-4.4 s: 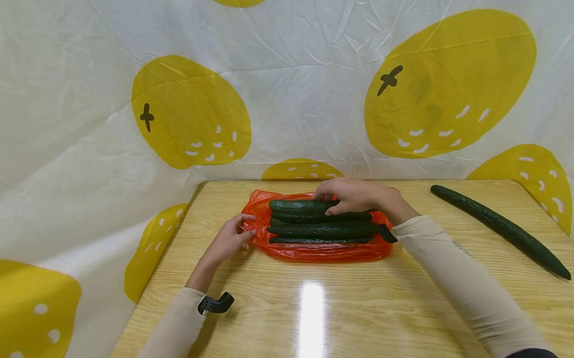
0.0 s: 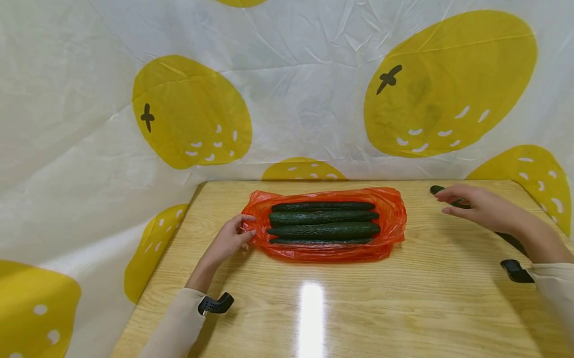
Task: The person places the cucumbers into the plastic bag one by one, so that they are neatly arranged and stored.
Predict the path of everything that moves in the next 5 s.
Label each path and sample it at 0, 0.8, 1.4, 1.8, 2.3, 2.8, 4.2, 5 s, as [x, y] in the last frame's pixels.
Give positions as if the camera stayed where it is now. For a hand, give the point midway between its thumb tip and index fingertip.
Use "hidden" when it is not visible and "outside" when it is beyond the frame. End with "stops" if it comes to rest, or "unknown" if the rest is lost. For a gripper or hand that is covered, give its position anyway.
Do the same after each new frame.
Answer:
long dark green cucumber: [504, 228] [504, 228] [503, 227] [502, 226] [501, 228] [500, 230] [479, 221] [445, 200]
right hand: [448, 206] [480, 205] [486, 207] [486, 208] [487, 210] [482, 213] [468, 211] [440, 194]

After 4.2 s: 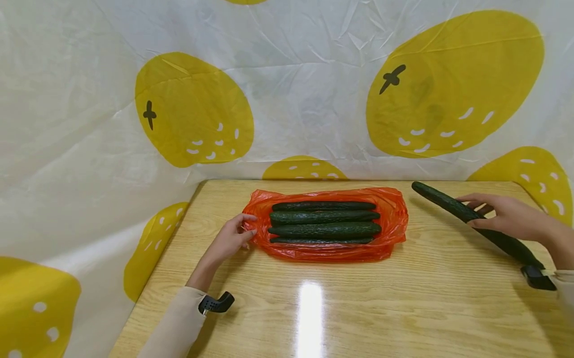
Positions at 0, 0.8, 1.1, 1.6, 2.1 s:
long dark green cucumber: [481, 222] [448, 202] [433, 197] [404, 189] [376, 183]
right hand: [469, 212] [441, 195] [427, 193] [400, 187] [374, 183]

